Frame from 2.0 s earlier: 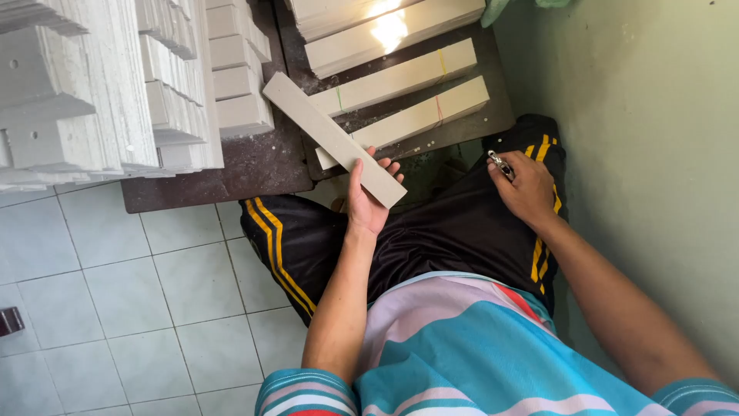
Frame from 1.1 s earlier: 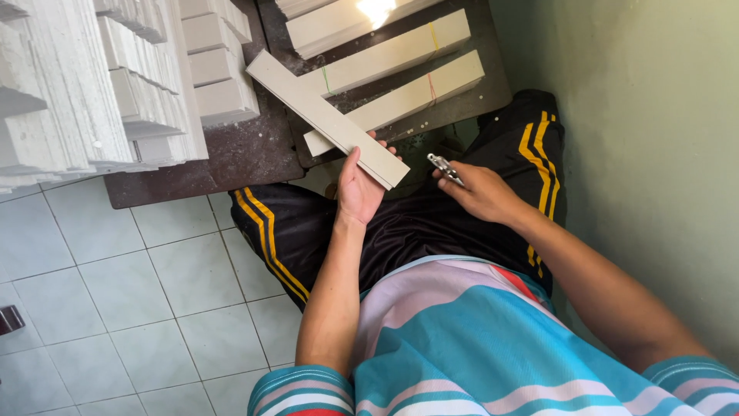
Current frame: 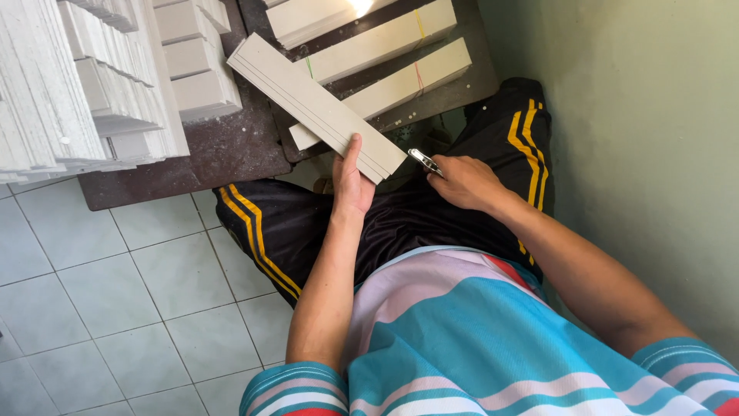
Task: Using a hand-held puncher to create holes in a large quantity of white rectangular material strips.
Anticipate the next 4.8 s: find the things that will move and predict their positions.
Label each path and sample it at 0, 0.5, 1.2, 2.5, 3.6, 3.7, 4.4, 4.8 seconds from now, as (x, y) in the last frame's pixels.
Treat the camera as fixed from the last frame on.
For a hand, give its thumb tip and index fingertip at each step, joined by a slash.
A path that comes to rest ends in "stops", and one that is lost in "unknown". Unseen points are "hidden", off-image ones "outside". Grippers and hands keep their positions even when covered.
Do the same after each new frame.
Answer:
stack of white rectangular strips: (315, 107) (315, 109) (314, 109) (319, 107) (319, 107) (319, 107) (328, 100) (329, 101)
metal hand-held hole puncher: (427, 163) (419, 166) (408, 163) (427, 165) (409, 157) (409, 157) (420, 148) (447, 142)
left hand: (360, 131)/(358, 126) (359, 131)/(353, 124) (362, 132)/(353, 123) (359, 127)/(353, 120) (361, 128)/(355, 121) (361, 129)/(355, 120) (374, 121)/(364, 120) (351, 130)/(363, 123)
right hand: (430, 175)/(440, 181) (420, 177)/(430, 183) (408, 179)/(406, 176) (425, 179)/(430, 180) (409, 175)/(410, 171) (410, 175)/(410, 171) (425, 162)/(431, 164) (443, 156)/(448, 163)

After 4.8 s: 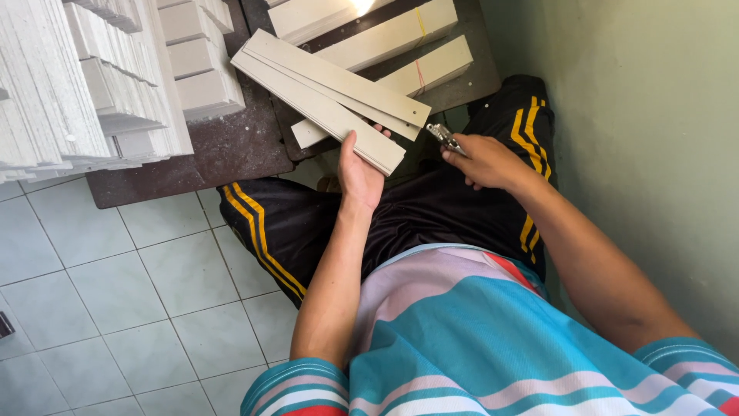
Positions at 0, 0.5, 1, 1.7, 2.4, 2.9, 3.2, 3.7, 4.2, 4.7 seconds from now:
metal hand-held hole puncher: (448, 140) (430, 163) (417, 159) (411, 158) (431, 152) (432, 164) (416, 160) (410, 159) (412, 155) (416, 152)
left hand: (352, 129)/(364, 122) (362, 128)/(358, 126) (365, 123)/(357, 123) (363, 127)/(357, 121) (371, 120)/(361, 118) (363, 129)/(356, 126) (365, 127)/(358, 125) (363, 126)/(355, 121) (369, 126)/(357, 124) (371, 123)/(360, 123)
right hand: (443, 154)/(449, 161) (430, 178)/(436, 182) (416, 172)/(428, 178) (411, 176)/(408, 173) (431, 165)/(431, 166) (433, 179)/(440, 183) (416, 173)/(424, 178) (408, 177)/(408, 173) (414, 169)/(425, 164) (422, 166)/(429, 168)

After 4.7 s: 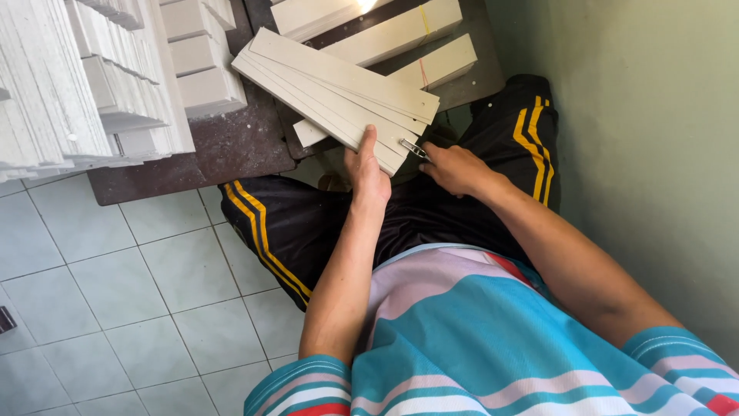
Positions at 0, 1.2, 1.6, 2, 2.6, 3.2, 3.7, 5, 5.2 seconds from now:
metal hand-held hole puncher: (418, 151) (413, 163) (410, 162) (415, 156) (432, 155) (431, 167) (428, 164) (415, 152) (425, 156)
left hand: (373, 122)/(362, 122) (364, 130)/(355, 124) (364, 130)/(357, 124) (368, 129)/(361, 122) (372, 125)/(364, 122) (363, 133)/(360, 127) stops
right hand: (424, 165)/(431, 167) (412, 173)/(424, 180) (409, 178)/(412, 178) (416, 174)/(412, 171) (430, 165)/(436, 172) (424, 181)/(431, 184) (426, 176)/(433, 180) (420, 168)/(435, 165) (427, 169)/(431, 171)

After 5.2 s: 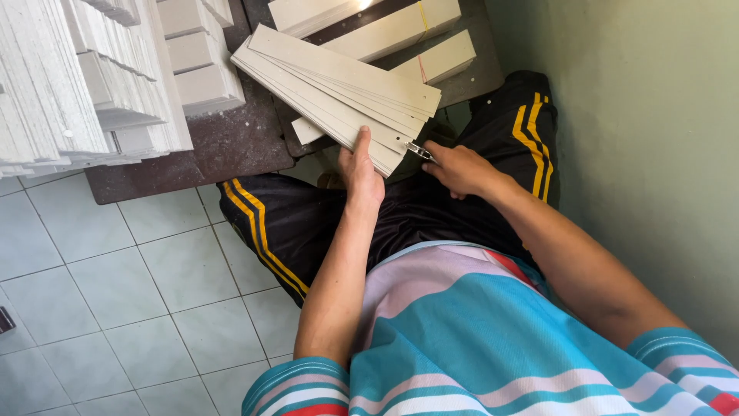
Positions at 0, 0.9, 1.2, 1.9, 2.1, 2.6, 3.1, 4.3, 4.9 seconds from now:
metal hand-held hole puncher: (424, 154) (426, 163) (411, 162) (411, 152) (417, 152) (426, 163) (424, 164) (416, 154) (436, 154)
right hand: (426, 166)/(430, 168) (427, 176)/(435, 180) (412, 174)/(419, 180) (416, 169)/(428, 165) (422, 169)/(428, 172) (427, 176)/(439, 181) (424, 179)/(431, 182) (420, 169)/(429, 168) (435, 172)/(449, 176)

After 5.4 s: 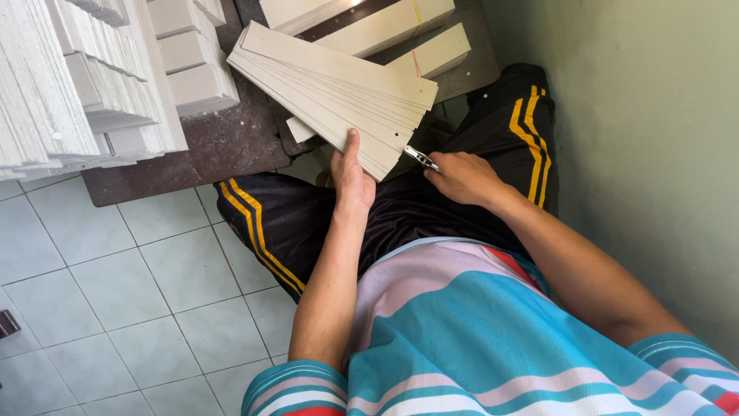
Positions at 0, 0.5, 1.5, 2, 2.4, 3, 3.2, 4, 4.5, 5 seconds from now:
metal hand-held hole puncher: (424, 159) (407, 160) (416, 148) (415, 162) (405, 160) (409, 153) (414, 152) (427, 159) stops
left hand: (358, 127)/(356, 123) (358, 126)/(354, 124) (368, 121)/(359, 122) (366, 121)/(357, 122) (366, 119)/(357, 119) (366, 124)/(358, 122) (366, 120)/(358, 120) (351, 131)/(351, 125) (348, 134)/(350, 125) (348, 138)/(348, 135)
right hand: (428, 171)/(439, 178) (407, 172)/(416, 177) (420, 167)/(426, 169) (419, 174)/(428, 176) (405, 173)/(410, 175) (414, 169)/(425, 163) (421, 168)/(420, 164) (429, 176)/(434, 178) (427, 174)/(435, 177) (426, 171)/(436, 175)

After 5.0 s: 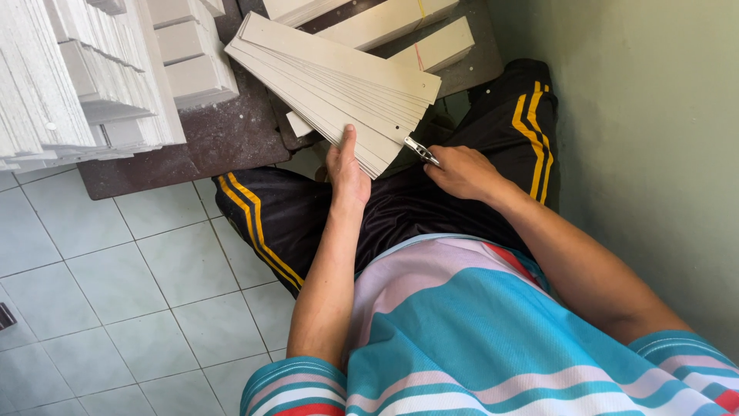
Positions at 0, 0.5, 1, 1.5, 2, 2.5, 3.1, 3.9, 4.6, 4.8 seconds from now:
metal hand-held hole puncher: (424, 153) (420, 157) (406, 155) (407, 152) (413, 147) (430, 149) (414, 158) (407, 154) (425, 151) (433, 155)
left hand: (349, 133)/(348, 129) (351, 128)/(347, 126) (353, 125)/(350, 123) (356, 122)/(351, 117) (361, 124)/(353, 121) (348, 125)/(352, 114) (350, 132)/(348, 128) (355, 125)/(352, 118) (363, 123)/(354, 120) (361, 123)/(353, 123)
right hand: (428, 167)/(437, 171) (419, 171)/(424, 177) (406, 168)/(413, 172) (408, 170)/(404, 166) (418, 160)/(420, 161) (426, 165)/(443, 171) (414, 172)/(418, 175) (406, 172)/(404, 169) (427, 165)/(431, 168) (432, 171)/(446, 174)

